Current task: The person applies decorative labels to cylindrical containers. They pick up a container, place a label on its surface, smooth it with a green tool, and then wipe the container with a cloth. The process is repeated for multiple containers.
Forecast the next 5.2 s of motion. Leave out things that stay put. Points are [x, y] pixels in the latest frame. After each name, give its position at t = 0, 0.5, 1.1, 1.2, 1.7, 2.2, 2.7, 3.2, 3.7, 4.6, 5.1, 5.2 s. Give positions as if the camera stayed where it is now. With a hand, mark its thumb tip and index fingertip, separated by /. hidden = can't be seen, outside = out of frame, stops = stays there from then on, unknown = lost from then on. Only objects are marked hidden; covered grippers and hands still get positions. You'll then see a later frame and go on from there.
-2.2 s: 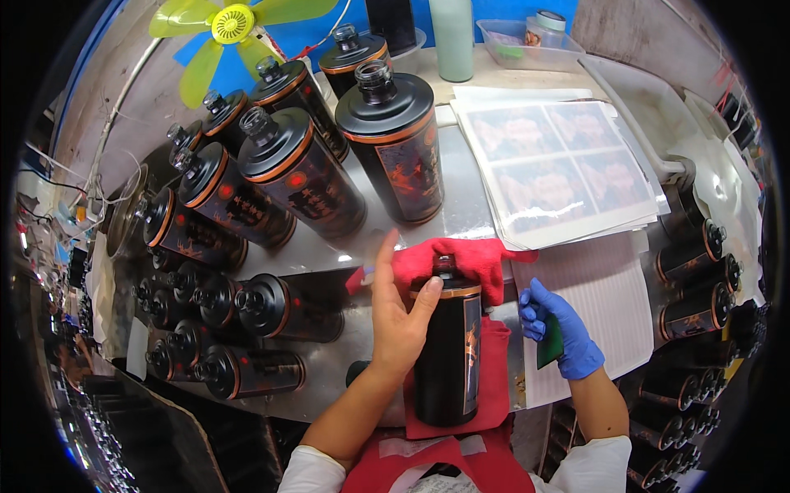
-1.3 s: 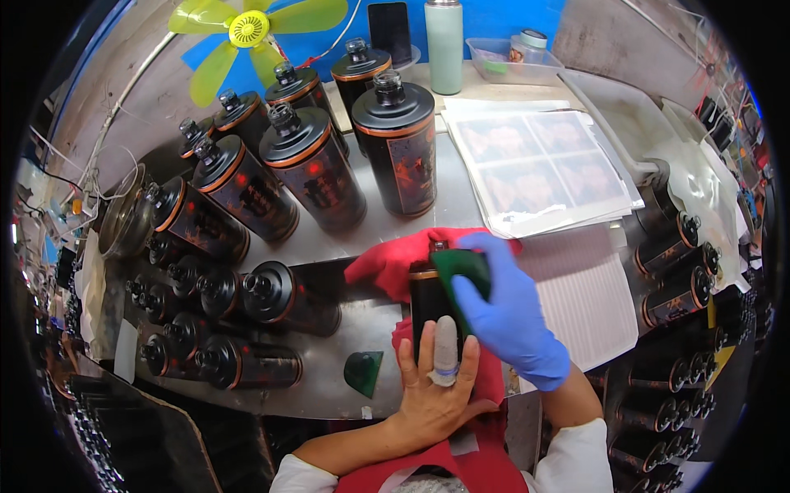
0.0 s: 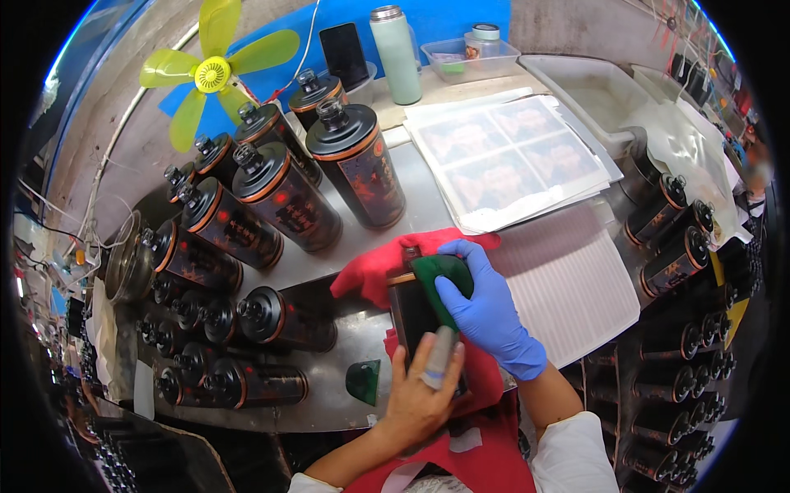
black bottle with decorative label: [426, 330] [426, 331] [426, 330] [426, 332] [442, 346] [430, 332] stops
green plastic scraper: [442, 283] [455, 285] [475, 299] [497, 307] [556, 409] [548, 401] [564, 393] [581, 376] [587, 363] [601, 329] [601, 325] [599, 315]
translucent cover sheet: [568, 279] [568, 279] [568, 279] [568, 279] [568, 279] [564, 294] [560, 291] [559, 288] [558, 287] [550, 267] [548, 253] [550, 249]
sheet of copper strip decals: hidden hidden hidden hidden hidden hidden hidden hidden [541, 366] [563, 317] stops
left hand: [469, 403]/[454, 353] [461, 399]/[432, 346] [437, 406]/[388, 334] [414, 391]/[373, 312] [482, 330]/[468, 269] [507, 436]/[514, 408] [529, 361]/[535, 365] [530, 364]/[542, 362] [530, 363]/[543, 360] [543, 307]/[533, 292] [517, 296]/[491, 281] [526, 314]/[504, 292]
right hand: [447, 280]/[455, 251] [457, 279]/[462, 254] [478, 288]/[479, 270] [502, 296]/[501, 277] [559, 376]/[562, 370] [531, 377]/[534, 366] [539, 367]/[539, 361] [548, 364]/[544, 362] [552, 350]/[549, 352] [575, 282]/[576, 275] [587, 292]/[581, 265] [579, 285]/[570, 260]

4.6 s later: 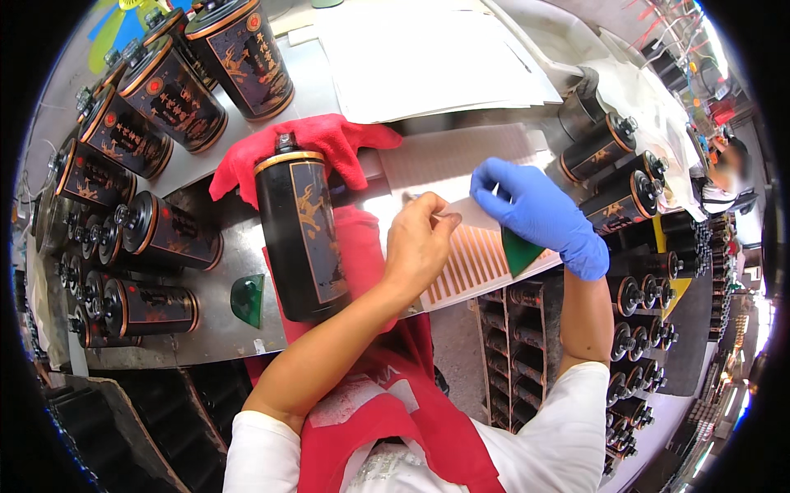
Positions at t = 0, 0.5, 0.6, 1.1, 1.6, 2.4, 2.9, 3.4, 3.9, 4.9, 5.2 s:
green plastic scraper: [520, 251] [522, 253] [520, 242] [439, 167] [444, 146] [716, 161] [520, 236] [624, 158] [675, 187] [507, 293] [522, 296]
translucent cover sheet: [459, 175] [461, 163] [465, 162] [450, 171] [450, 171] [450, 171] [460, 167] [590, 73] [682, 97] [671, 127] [671, 127]
translucent cover sheet: [430, 59] [430, 59] [430, 59] [428, 51] [422, 50] [690, 81] [660, 99] hidden hidden hidden hidden
sheet of copper strip decals: [472, 253] [472, 253] [472, 253] [472, 253] [472, 253] [472, 253] [472, 253] [472, 253] [472, 253] [457, 193] [459, 193]
left hand: [449, 221]/[439, 203] [418, 205]/[391, 189] [428, 227]/[404, 201] [412, 361]/[429, 338] [288, 338]/[294, 306] [245, 294]/[252, 270] [256, 333]/[257, 301] [252, 337]/[253, 306] [263, 323]/[262, 289] [519, 207]/[509, 206] [504, 212]/[508, 214]
right hand: [486, 188]/[489, 183] [507, 214]/[499, 180] [496, 205]/[487, 174] [400, 129]/[395, 112] [401, 105]/[403, 99] [727, 144]/[724, 140] [477, 206]/[462, 183] [639, 91]/[647, 83] [685, 143]/[678, 144] [515, 245]/[522, 237] [525, 247]/[536, 234]

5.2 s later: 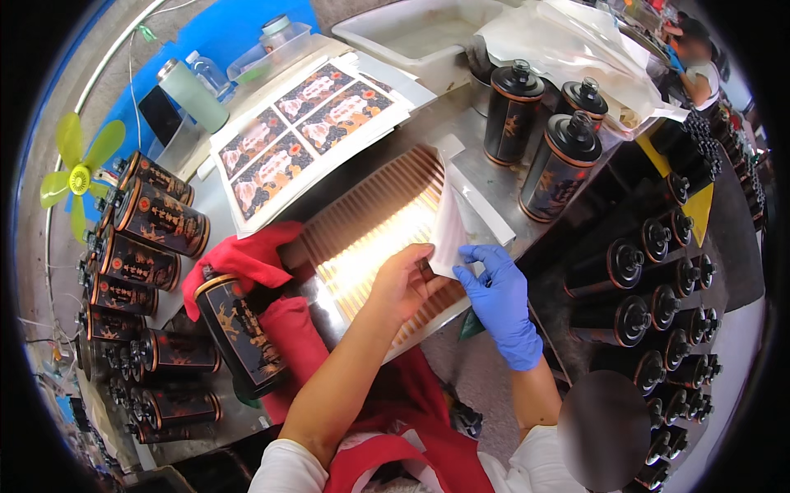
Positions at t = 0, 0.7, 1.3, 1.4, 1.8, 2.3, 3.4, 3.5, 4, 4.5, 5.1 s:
green plastic scraper: [472, 324] [516, 313] [531, 303] [531, 304] [540, 302] [527, 308] [534, 300] [538, 299] [545, 294] [487, 340] [421, 383]
sheet of copper strip decals: [380, 244] [391, 247] [395, 246] [395, 246] [402, 245] [401, 238] [399, 243] [400, 244] [402, 248] [376, 264] [378, 262]
left hand: [425, 244]/[436, 243] [474, 242]/[475, 246] [455, 241]/[457, 244] [452, 242]/[454, 245] [460, 242]/[461, 244] [491, 237]/[494, 243] [501, 231]/[509, 240] [496, 230]/[505, 238] [447, 216]/[451, 209] [154, 382]/[146, 359] [258, 392]/[228, 363]
right hand: [456, 273]/[466, 253] [495, 254]/[496, 255] [506, 248]/[505, 258] [507, 247]/[506, 257] [531, 248]/[532, 244] [510, 257]/[510, 243] [521, 249]/[521, 243] [523, 248]/[522, 246] [530, 243]/[528, 245] [411, 341]/[388, 320] [411, 343]/[426, 343]

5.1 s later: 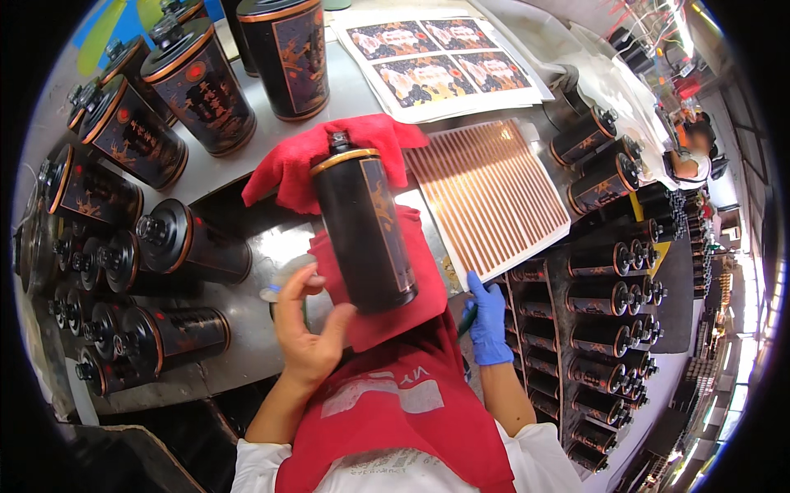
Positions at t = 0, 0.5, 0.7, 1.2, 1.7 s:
black bottle with decorative label: [364, 229] [355, 230] [358, 230] [358, 231] [358, 261]
green plastic scraper: [468, 318] [536, 352] [565, 326] [583, 327] [599, 364]
sheet of copper strip decals: [489, 197] [473, 194] stops
thin copper decal strip: [452, 228] [473, 253] [485, 247] [478, 295] [450, 367]
left hand: [342, 311]/[307, 269] [381, 296]/[322, 238] [382, 295]/[329, 242] [374, 296]/[321, 249] [424, 348]/[444, 308]
right hand: [471, 278]/[474, 282] [525, 291]/[511, 292] [571, 243]/[531, 273] [516, 300]/[511, 290] [503, 357]/[505, 332]

